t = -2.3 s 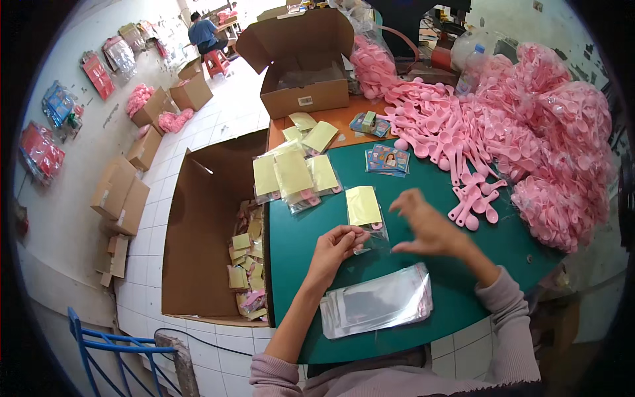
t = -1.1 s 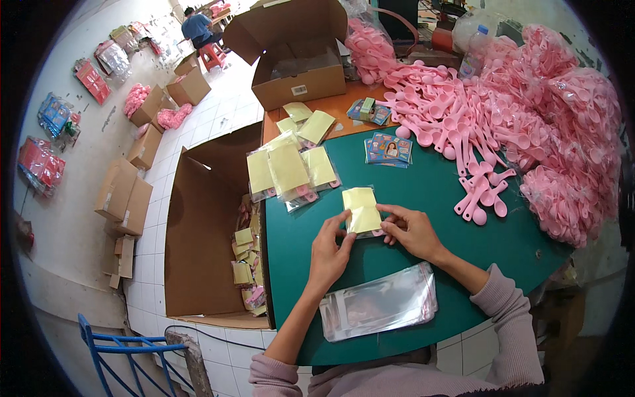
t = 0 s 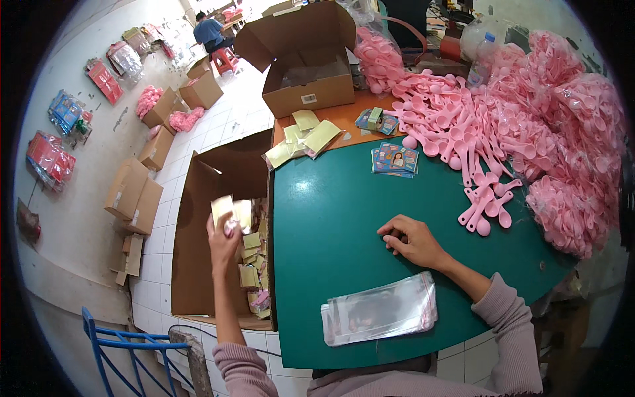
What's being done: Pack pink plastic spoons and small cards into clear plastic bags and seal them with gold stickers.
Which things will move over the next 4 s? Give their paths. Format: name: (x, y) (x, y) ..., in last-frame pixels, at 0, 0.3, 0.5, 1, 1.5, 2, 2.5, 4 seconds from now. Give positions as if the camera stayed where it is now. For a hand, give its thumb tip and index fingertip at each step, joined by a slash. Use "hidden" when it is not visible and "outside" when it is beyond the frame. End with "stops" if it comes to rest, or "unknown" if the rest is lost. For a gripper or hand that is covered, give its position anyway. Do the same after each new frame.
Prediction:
small bunch of yellow-backed spoon packets: (304, 139) (304, 139) (304, 139) (289, 140) hidden hidden hidden hidden
bunch of loose pink spoons: (438, 129) (438, 129) (438, 129) (438, 129) (438, 129) (438, 131) (477, 187) (491, 206)
left hand: (239, 229)/(230, 215) (249, 197)/(232, 177) (315, 152)/(297, 123) (294, 166)/(277, 143) (239, 287)/(229, 267) (302, 312)/(293, 278) (302, 322)/(294, 287) (386, 274)/(380, 269)
right hand: (388, 238)/(383, 233) (385, 236)/(381, 233) (385, 239)/(382, 238) (383, 239)/(379, 239) (388, 209)/(386, 207) (406, 131)/(402, 118) (454, 183)/(445, 164) (417, 233)/(417, 228)

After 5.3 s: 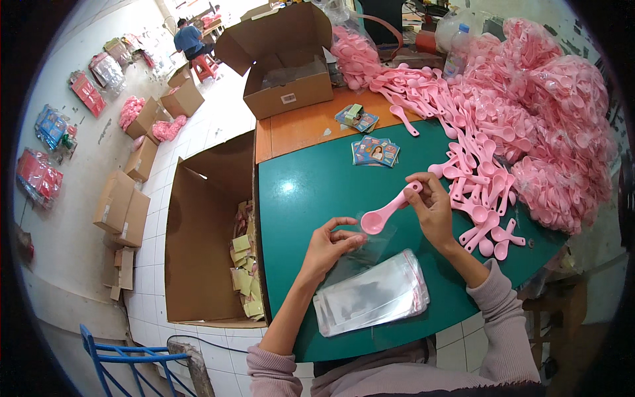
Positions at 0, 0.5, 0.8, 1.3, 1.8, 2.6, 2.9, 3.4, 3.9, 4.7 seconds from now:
pink plastic spoon: (390, 208) (353, 188) (350, 192) (330, 224) (336, 220) (345, 217) (352, 208) (359, 192) hidden hidden
clear plastic bag: (359, 254) (339, 232) (337, 232) (336, 212) (345, 212) (352, 204) (354, 198) (356, 183) (347, 192) (344, 187)
blue picture card with yellow back: (378, 150) (378, 150) (378, 150) (381, 152) (397, 147) (363, 197) (353, 194) (351, 179) (343, 179) (343, 178)
left hand: (361, 235)/(355, 223) (342, 187)/(347, 183) (339, 193)/(348, 198) (334, 180)/(345, 186) (346, 184)/(353, 189) (362, 181)/(360, 171) (334, 200)/(329, 181) (331, 189)/(327, 175) (340, 213)/(335, 197) (334, 210)/(328, 199)
right hand: (404, 191)/(405, 181) (358, 165)/(368, 154) (359, 164)/(367, 161) (394, 153)/(401, 141) (412, 139)/(409, 132) (371, 190)/(370, 179) (373, 187)/(372, 180) (372, 177)/(372, 176) (355, 210)/(346, 200) (350, 219)/(350, 214)

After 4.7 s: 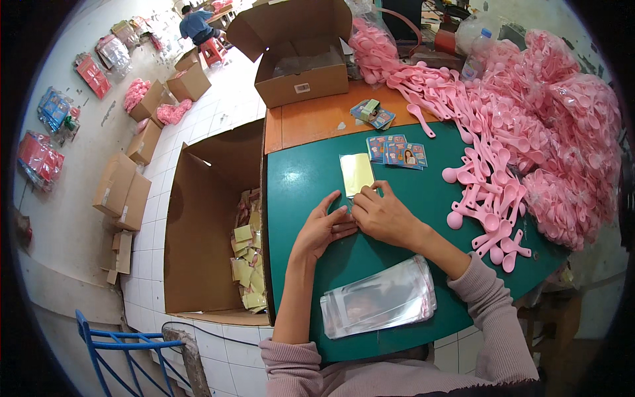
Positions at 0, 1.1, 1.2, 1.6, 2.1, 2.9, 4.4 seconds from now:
clear plastic bag: (358, 185) (357, 187) (357, 185) (356, 186) (356, 187) (294, 158) (294, 158)
blue picture card with yellow back: (357, 175) (355, 178) (357, 180) (354, 181) (354, 183) (294, 156) (294, 156)
pink plastic spoon: hidden hidden hidden hidden hidden (465, 134) (367, 199)
clear plastic bag: hidden hidden hidden hidden hidden (381, 271) (358, 229)
left hand: (345, 207)/(338, 195) (351, 211)/(352, 204) (353, 213)/(351, 208) (351, 207)/(343, 205) (346, 210)/(340, 190) (389, 258)/(386, 248) (358, 201)/(366, 207)
right hand: (361, 218)/(362, 212) (375, 209)/(374, 198) (378, 205)/(380, 197) (375, 194)/(378, 196) (374, 198)/(370, 188) (458, 146)/(461, 142) (380, 172)/(381, 168)

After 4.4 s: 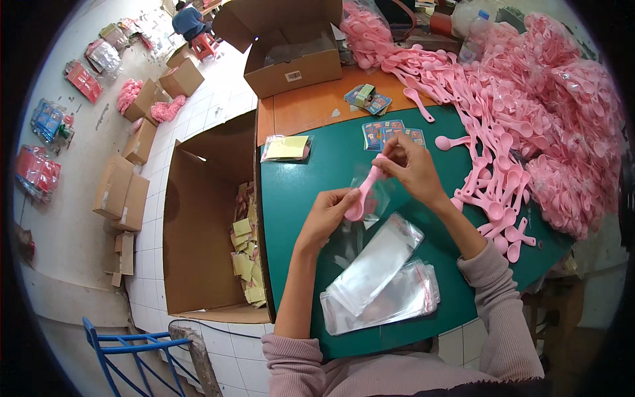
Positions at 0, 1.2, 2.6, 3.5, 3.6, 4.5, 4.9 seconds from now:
pink plastic spoon: (366, 189) (343, 226) (363, 202) (356, 188) (356, 187) (360, 179) (359, 178)
clear plastic bag: (357, 220) (354, 218) (364, 195) (353, 164) stops
blue picture card with yellow back: (405, 139) (384, 150) (357, 191) (351, 151) (349, 153) stops
left hand: (356, 191)/(365, 197) (349, 181)/(361, 184) (346, 207)/(344, 185) (348, 194)/(339, 175) (347, 195)/(338, 176) (346, 197)/(355, 186) (340, 189)/(346, 189)
right hand: (378, 160)/(379, 156) (401, 138)/(392, 131) (380, 182)/(382, 173) (359, 203)/(358, 193) (357, 205)/(358, 197) (409, 173)/(402, 126) (373, 189)/(369, 174)

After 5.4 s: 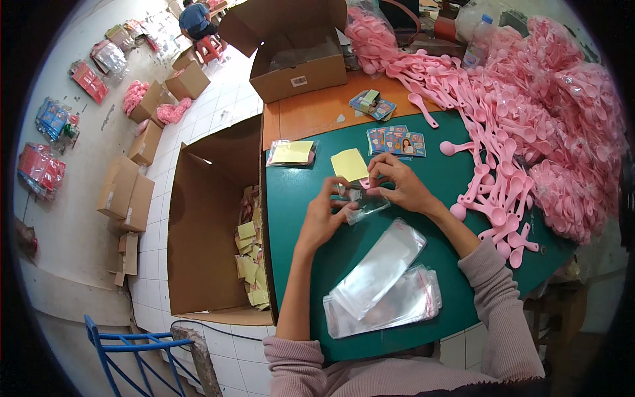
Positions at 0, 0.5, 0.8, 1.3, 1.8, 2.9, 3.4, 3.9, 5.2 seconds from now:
pink plastic spoon: (364, 183) (364, 185) (366, 186) (319, 185) (362, 159) stops
clear plastic bag: (355, 179) (349, 173) (350, 173) (310, 167) (339, 164) stops
blue picture card with yellow back: (349, 165) (347, 168) (348, 167) (309, 162) (335, 163) stops
pink plastic spoon: (459, 147) (459, 147) (459, 147) (459, 147) (455, 120) (393, 157) (381, 190) (360, 204) (345, 231)
clear plastic bag: hidden hidden hidden hidden (379, 262) (370, 224) (363, 235) (361, 220) (358, 227)
blue picture card with yellow back: (406, 143) (406, 143) (406, 143) (406, 143) (406, 143) (406, 143) (406, 143) (406, 143) (383, 174)
left hand: (348, 200)/(347, 192) (349, 197)/(344, 197) (344, 194)/(339, 189) (309, 189)/(294, 174) (390, 226)/(370, 208) (374, 205)/(376, 202) (373, 207)/(373, 200) (350, 187)/(366, 193) (351, 188)/(363, 194)
right hand: (371, 191)/(375, 185) (371, 182)/(374, 185) (371, 181)/(374, 178) (405, 151)/(397, 139) (458, 126)/(456, 120) (407, 154)/(403, 150) (392, 176)/(390, 174) (371, 169)/(367, 166) (397, 176)/(386, 153)

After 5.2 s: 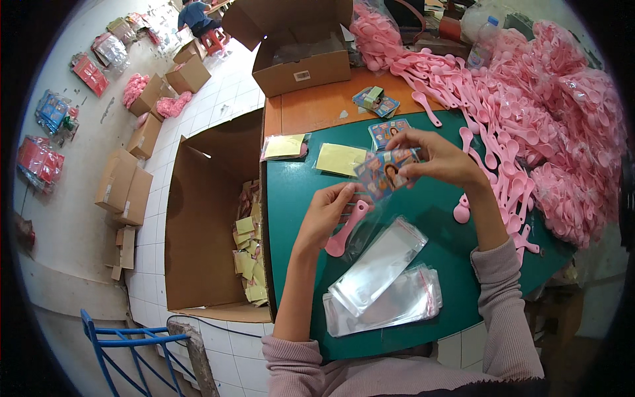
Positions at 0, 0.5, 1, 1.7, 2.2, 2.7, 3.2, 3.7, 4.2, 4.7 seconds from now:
pink plastic spoon: (347, 228) (347, 235) (369, 225) (376, 202) (372, 205) (370, 200) (368, 195) (365, 190) (379, 184) (376, 187)
clear plastic bag: (359, 224) (364, 226) (376, 218) (368, 194) (360, 194) (360, 173) (361, 173) (358, 179) (367, 179) (360, 175)
blue picture card with yellow back: (387, 172) (387, 200) (374, 211) (367, 178) (356, 180) (361, 155) (361, 159) (358, 164) (362, 165) (357, 168)
left hand: (353, 185)/(365, 191) (365, 197)/(371, 199) (366, 206)/(354, 190) (363, 191)/(357, 178) (357, 201)/(348, 185) (349, 204)/(340, 183) (341, 192)/(331, 179) (342, 198)/(348, 187) (350, 205)/(355, 199) (358, 204)/(356, 202)
right hand: (401, 174)/(390, 150) (397, 185)/(392, 180) (384, 211)/(384, 206) (393, 216)/(372, 193) (362, 198)/(350, 182) (366, 200)/(361, 185) (357, 219)/(359, 211) (467, 135)/(470, 134) (387, 199)/(389, 187) (383, 192)/(386, 190)

